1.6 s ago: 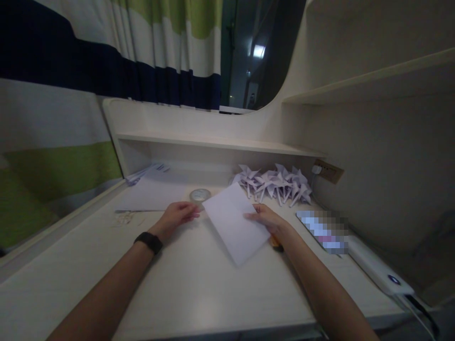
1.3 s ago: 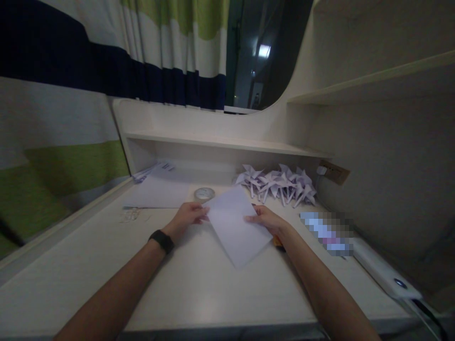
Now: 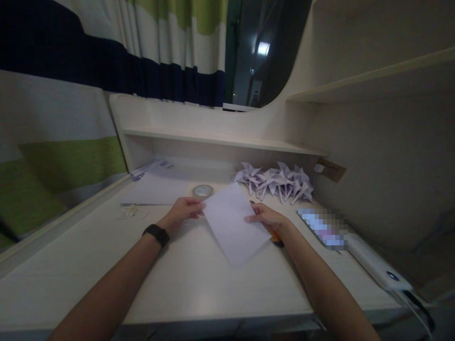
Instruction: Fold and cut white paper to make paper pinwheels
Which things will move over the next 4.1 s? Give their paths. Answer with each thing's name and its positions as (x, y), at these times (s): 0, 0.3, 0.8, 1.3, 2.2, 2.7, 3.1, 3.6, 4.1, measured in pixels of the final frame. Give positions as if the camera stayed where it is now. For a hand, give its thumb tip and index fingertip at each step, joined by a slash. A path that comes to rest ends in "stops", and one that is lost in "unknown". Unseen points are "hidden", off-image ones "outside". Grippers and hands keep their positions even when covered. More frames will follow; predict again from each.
white paper sheet: (235, 224) (235, 223) (236, 223) (231, 243) (228, 230) (223, 230) (218, 228) (223, 205) (219, 204)
right hand: (248, 222)/(242, 216) (250, 221)/(243, 215) (249, 220)/(243, 215) (248, 232)/(239, 227) (245, 205)/(246, 203) (236, 211)/(236, 216) (237, 217)/(236, 220) (242, 203)/(240, 203) (235, 221)/(231, 214)

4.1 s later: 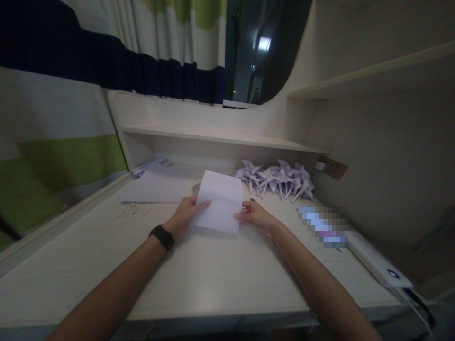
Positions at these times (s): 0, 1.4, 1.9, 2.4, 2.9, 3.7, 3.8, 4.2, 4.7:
white paper sheet: (220, 202) (223, 218) (226, 204) (240, 241) (235, 227) (236, 219) (236, 219) (234, 225) (224, 222)
left hand: (212, 202)/(211, 204) (210, 206)/(210, 208) (213, 218)/(218, 213) (214, 200)/(220, 211) (209, 202)/(207, 210) (205, 199)/(206, 199) (204, 199)/(206, 198) (204, 198)/(206, 191) (212, 198)/(208, 202)
right hand: (235, 219)/(231, 211) (257, 208)/(247, 198) (255, 195)/(253, 192) (245, 199)/(247, 208) (239, 205)/(240, 213) (244, 207)/(237, 200) (244, 207)/(237, 198) (245, 210)/(239, 204) (237, 215)/(225, 211)

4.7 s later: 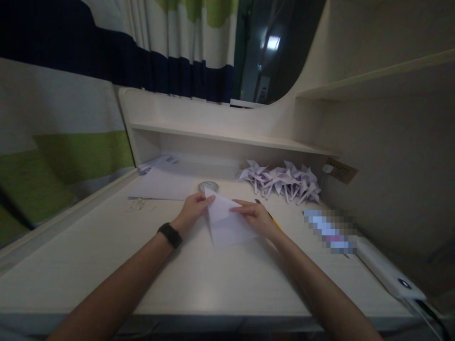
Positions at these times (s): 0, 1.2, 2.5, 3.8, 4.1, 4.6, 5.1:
white paper sheet: (229, 222) (233, 230) (238, 237) (234, 240) (235, 236) (236, 228) (228, 202)
left hand: (217, 197)/(213, 201) (228, 210)/(231, 199) (232, 215)/(238, 207) (231, 214)/(237, 207) (229, 210)/(232, 203) (230, 209)/(233, 200) (217, 196)/(219, 187)
right hand: (242, 215)/(230, 211) (237, 207)/(236, 204) (247, 199)/(247, 202) (247, 198)/(247, 201) (238, 206)/(236, 207) (240, 191)/(242, 195) (228, 172)/(232, 175)

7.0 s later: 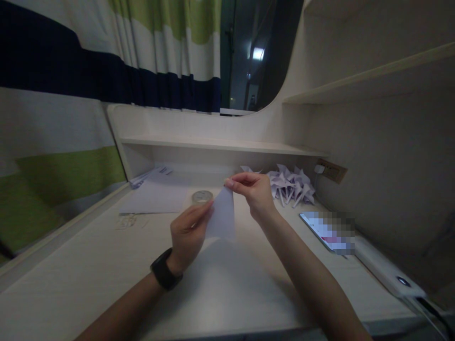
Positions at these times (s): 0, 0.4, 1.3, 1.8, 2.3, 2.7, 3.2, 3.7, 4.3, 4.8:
white paper sheet: (223, 217) (223, 217) (223, 227) (221, 229) (219, 229) (220, 227) (224, 245) (224, 253) (223, 256) (224, 260)
left hand: (211, 213)/(213, 202) (212, 213)/(215, 203) (214, 214)/(216, 204) (213, 210)/(215, 203) (212, 209)/(213, 201) (212, 208)/(211, 200) (215, 213)/(212, 206) (215, 222)/(212, 216) (214, 225)/(212, 218) (215, 228)/(213, 222)
right hand: (224, 182)/(229, 182) (225, 181)/(230, 182) (227, 178)/(230, 183) (226, 180)/(229, 185) (222, 185)/(227, 192) (221, 189)/(227, 194) (220, 189)/(223, 194) (218, 190)/(221, 193) (222, 207)/(224, 214) (222, 212)/(224, 219)

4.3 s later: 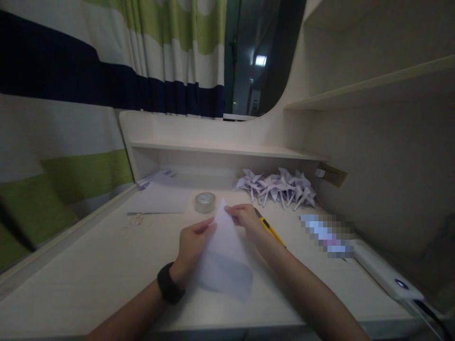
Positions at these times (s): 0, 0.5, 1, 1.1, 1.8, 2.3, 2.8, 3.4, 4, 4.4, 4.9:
white paper sheet: (225, 254) (227, 258) (227, 262) (228, 263) (213, 263) (207, 259) (204, 257) (209, 248) (223, 255) (217, 252) (208, 248)
left hand: (218, 225)/(216, 218) (218, 227)/(216, 222) (223, 212)/(223, 223) (225, 211)/(224, 219) (220, 212)/(219, 216) (215, 212)/(212, 216) (211, 213)/(207, 216) (208, 208)/(205, 214) (219, 215)/(218, 220) (218, 216)/(214, 220) (209, 210)/(204, 213)
right hand: (225, 208)/(227, 215) (225, 213)/(227, 220) (224, 216)/(226, 223) (222, 218)/(225, 225) (217, 228)/(222, 232) (215, 234)/(222, 239) (217, 244)/(226, 249) (243, 253)/(250, 262) (221, 228)/(223, 229) (219, 229)/(221, 233) (237, 249)/(237, 254)

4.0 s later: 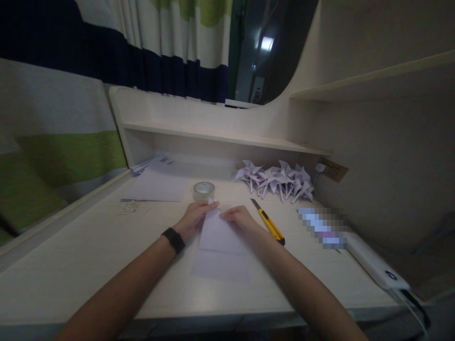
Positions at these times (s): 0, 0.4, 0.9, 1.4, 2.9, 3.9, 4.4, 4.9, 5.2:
white paper sheet: (221, 244) (215, 241) (207, 237) (233, 237) (244, 253) (244, 255) (234, 257) (225, 197) (224, 173)
left hand: (218, 205)/(216, 210) (217, 206)/(213, 210) (208, 200)/(203, 203) (219, 203)/(216, 203) unknown
right hand: (220, 218)/(221, 220) (218, 219)/(220, 223) (236, 240)/(236, 244) (225, 213)/(227, 218) (231, 234)/(232, 234) (230, 232)/(230, 233) (238, 234)/(237, 236) (254, 196)/(252, 195) (233, 208)/(230, 197)

